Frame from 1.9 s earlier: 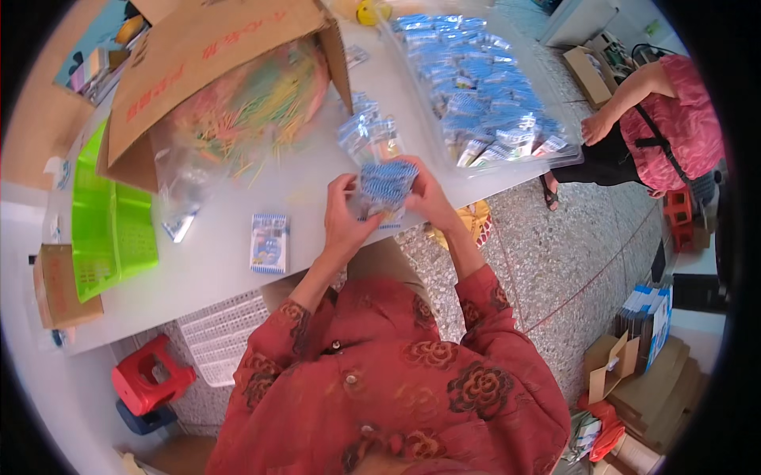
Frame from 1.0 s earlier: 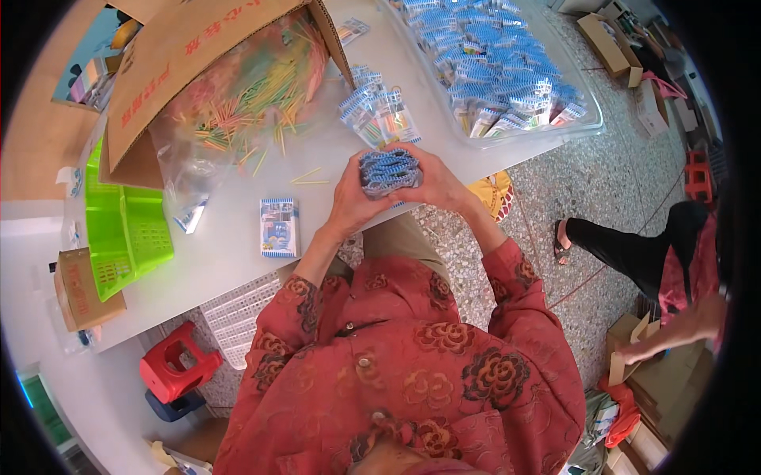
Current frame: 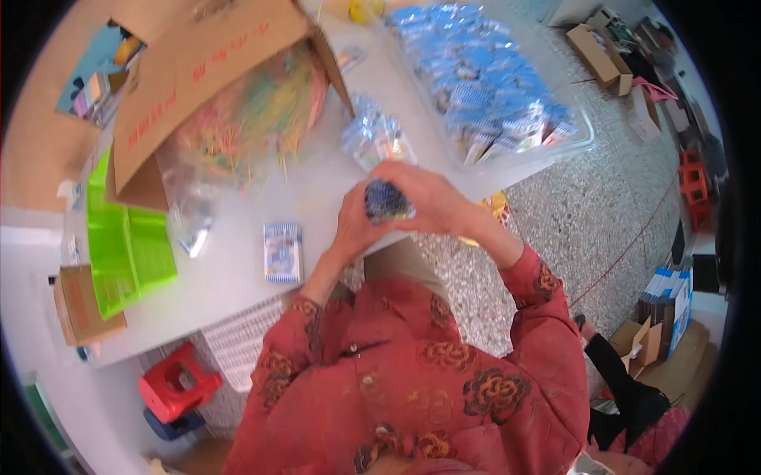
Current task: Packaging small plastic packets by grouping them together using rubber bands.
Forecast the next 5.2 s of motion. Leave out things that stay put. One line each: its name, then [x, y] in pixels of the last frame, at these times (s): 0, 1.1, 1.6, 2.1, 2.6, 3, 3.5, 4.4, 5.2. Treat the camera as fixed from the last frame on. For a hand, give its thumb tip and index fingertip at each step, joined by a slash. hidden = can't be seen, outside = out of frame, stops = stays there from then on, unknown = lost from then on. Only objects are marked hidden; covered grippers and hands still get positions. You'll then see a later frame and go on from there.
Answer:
stack of blue-striped filled packets: [388, 201] [376, 223] [412, 5] [404, 23] [386, 15] [380, 17] [388, 17] hidden hidden
stack of blue-striped filled packets: [372, 133] [372, 133] [372, 133] [372, 133] [372, 133] [372, 133] [372, 133] [372, 133] [376, 148]
left hand: [397, 224]/[375, 180] [396, 240]/[362, 187] [384, 239]/[368, 200] [387, 242]/[384, 219] [388, 244]/[387, 227] [387, 243]/[387, 229] [390, 244]/[391, 230] [378, 197]/[350, 169] [380, 174]/[346, 147]
right hand: [391, 220]/[377, 171] [393, 234]/[376, 207] [408, 3]/outside [401, 21]/[423, 14] [383, 16]/[402, 4] [383, 23]/[388, 12] [379, 24]/[395, 12] [392, 172]/[384, 137] [380, 111]/[376, 109]

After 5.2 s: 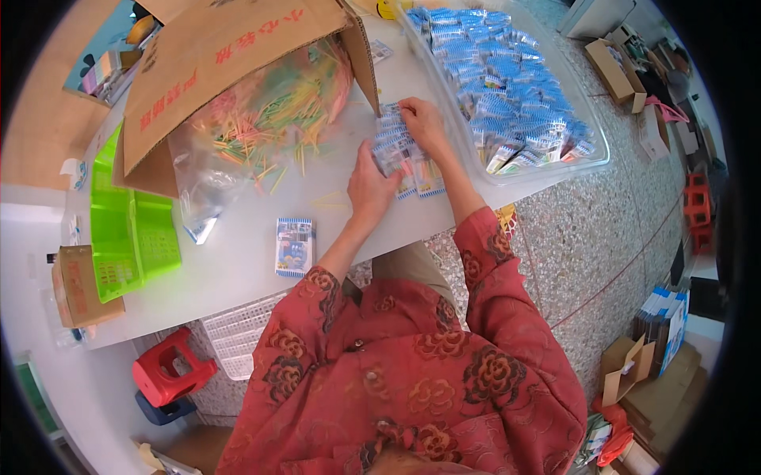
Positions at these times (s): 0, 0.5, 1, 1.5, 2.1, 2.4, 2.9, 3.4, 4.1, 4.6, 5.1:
stack of blue-striped filled packets: [397, 147] [399, 158] [395, 157] [376, 176] [361, 203] [365, 209] [366, 202] [365, 211] [377, 214] stops
single blue-striped filled packet: [429, 177] [429, 177] [429, 177] [429, 194] [424, 201] [424, 203] [406, 205] [372, 223] hidden hidden hidden
left hand: [399, 174]/[366, 143] [399, 185]/[366, 142] [407, 179]/[391, 153] [393, 196]/[374, 172] [370, 219]/[356, 196] [375, 221]/[363, 200] [374, 220]/[360, 196] [370, 232]/[356, 200] [377, 230]/[364, 202] stops
right hand: [403, 110]/[399, 107] [409, 124]/[402, 121] [411, 126]/[405, 109] [434, 187]/[430, 153] [430, 188]/[432, 169] [428, 189]/[424, 161] [428, 199]/[413, 189] [394, 214]/[379, 213] [383, 229]/[377, 193] [384, 232]/[377, 198] [380, 234]/[375, 199]

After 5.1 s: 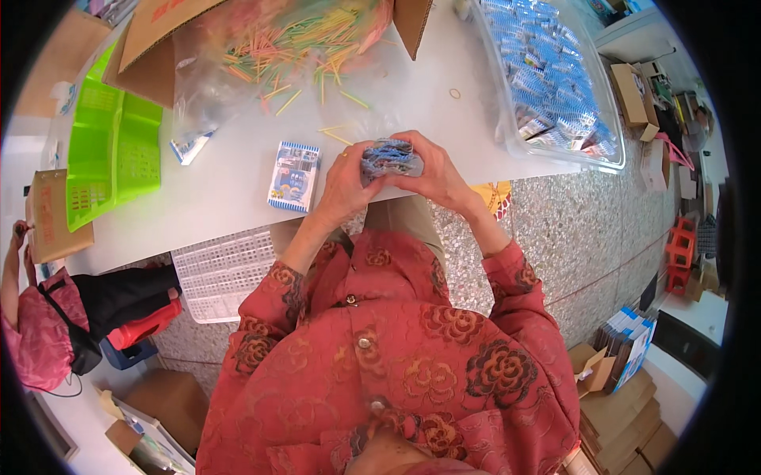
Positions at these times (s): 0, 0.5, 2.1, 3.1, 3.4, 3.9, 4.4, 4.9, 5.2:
stack of blue-striped filled packets: [390, 160] [371, 168] outside hidden hidden hidden hidden hidden hidden
left hand: [382, 179]/[372, 146] [374, 182]/[363, 150] [364, 183]/[369, 167] [283, 175]/[273, 159] [291, 184]/[267, 167] [303, 187]/[277, 170] [305, 185]/[282, 169] [291, 178]/[279, 173] [286, 175]/[279, 173]
right hand: [390, 177]/[393, 139] [376, 179]/[376, 147] [468, 15]/[478, 5] unknown

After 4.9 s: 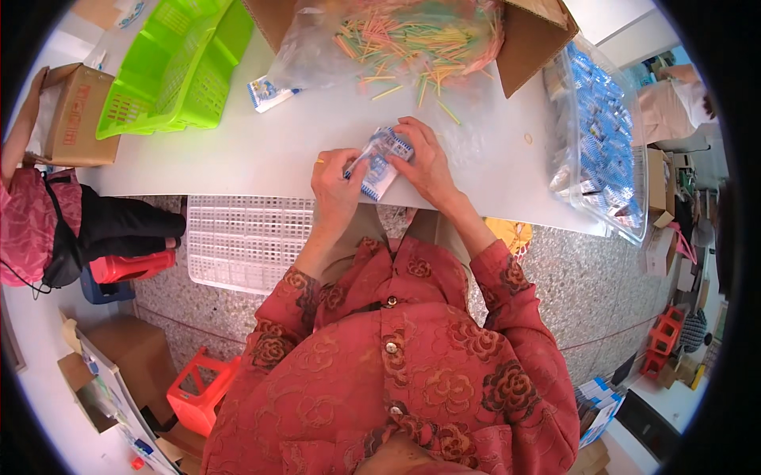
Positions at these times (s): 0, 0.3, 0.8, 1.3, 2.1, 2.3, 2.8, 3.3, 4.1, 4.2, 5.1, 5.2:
clear blue-striped packet bag: [380, 160] [382, 161] [382, 162] [378, 159] [394, 159] [396, 161] [394, 175] [392, 171] [372, 170] stops
left hand: [363, 164]/[354, 155] [360, 160]/[356, 155] [361, 160]/[357, 159] [373, 173]/[358, 137] [383, 169]/[380, 173] [389, 180]/[384, 180] [400, 188]/[391, 189] [395, 186]/[383, 187] [373, 178]/[363, 184] [373, 179]/[362, 185] [374, 186]/[370, 170] [376, 183]/[368, 181]
right hand: [391, 158]/[395, 128] [390, 159]/[395, 126] [394, 149]/[398, 139] [397, 140]/[391, 127] [410, 150]/[410, 146] [411, 161]/[413, 157] [414, 174]/[409, 152] [428, 182]/[423, 166] [452, 75]/[450, 68] [450, 67]/[446, 59] [445, 76]/[441, 71] [446, 76]/[441, 67]

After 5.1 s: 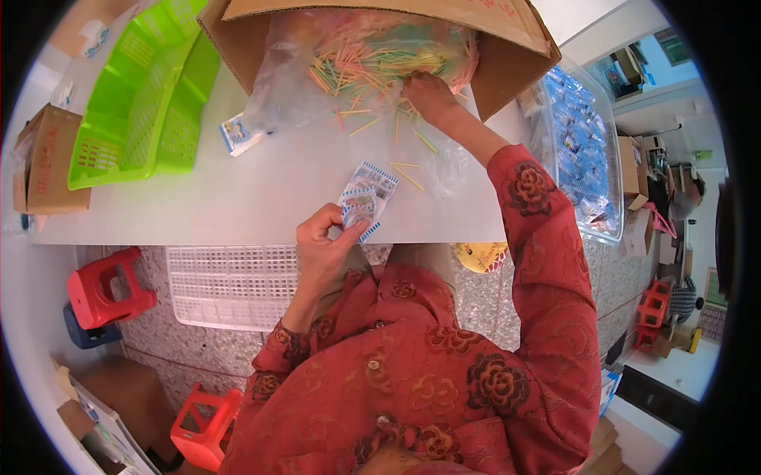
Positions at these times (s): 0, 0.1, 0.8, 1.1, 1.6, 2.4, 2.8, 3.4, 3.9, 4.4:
clear blue-striped packet bag: [358, 215] [359, 214] [367, 215] [355, 210] [361, 209] [368, 213] [371, 213] [349, 210] [343, 208] [354, 212]
small bunch of colored sticks: hidden hidden [419, 81] [430, 76] [421, 118] [412, 193] [398, 201] [358, 193] [351, 188] [364, 195]
left hand: [359, 225]/[353, 209] [361, 223]/[353, 221] [363, 231]/[361, 220] [358, 223]/[349, 226] [362, 218]/[353, 220] [372, 223]/[363, 222] [378, 220]/[371, 217] [353, 219]/[347, 212] [349, 218]/[341, 210] [359, 224]/[351, 216]
right hand: [418, 99]/[415, 94] [420, 99]/[415, 89] [423, 89]/[417, 83] [420, 83]/[418, 80] [411, 123]/[408, 122] [403, 200]/[400, 195] [403, 200]/[391, 186] [400, 174]/[401, 161] [401, 228]/[402, 220] [420, 193]/[421, 190]

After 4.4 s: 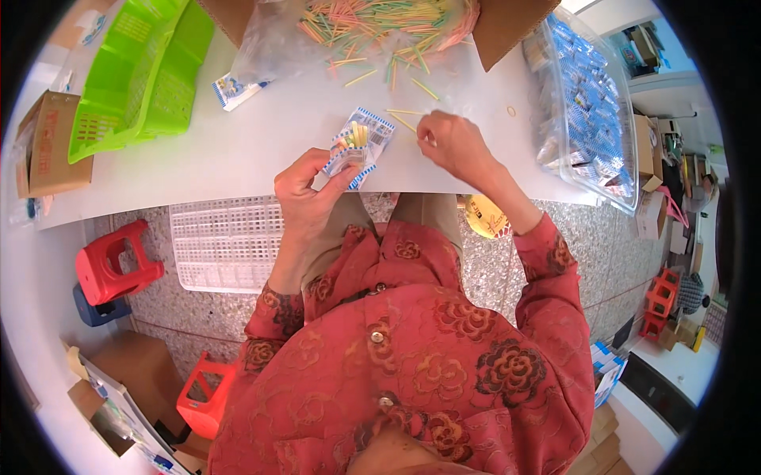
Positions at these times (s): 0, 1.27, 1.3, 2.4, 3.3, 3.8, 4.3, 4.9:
clear blue-striped packet bag: [346, 157] [335, 163] [335, 163] [355, 156] [357, 163] [366, 166] [368, 168] [372, 159]
small bunch of yellow-green sticks: hidden [351, 58] [351, 58] [401, 58] [416, 133] [410, 134] [416, 137] [389, 122]
left hand: [351, 170]/[343, 162] [341, 173]/[334, 167] [342, 173]/[334, 167] [349, 168]/[346, 159] [368, 168]/[361, 163] [367, 173]/[367, 163] [375, 176]/[370, 174] [373, 175]/[372, 163]
right hand: [421, 144]/[422, 141] [361, 68]/[350, 60] [361, 70]/[350, 62] [393, 70]/[390, 70] [410, 146]/[404, 134] [405, 146]/[398, 135] [411, 149]/[405, 140] [389, 130]/[363, 106]

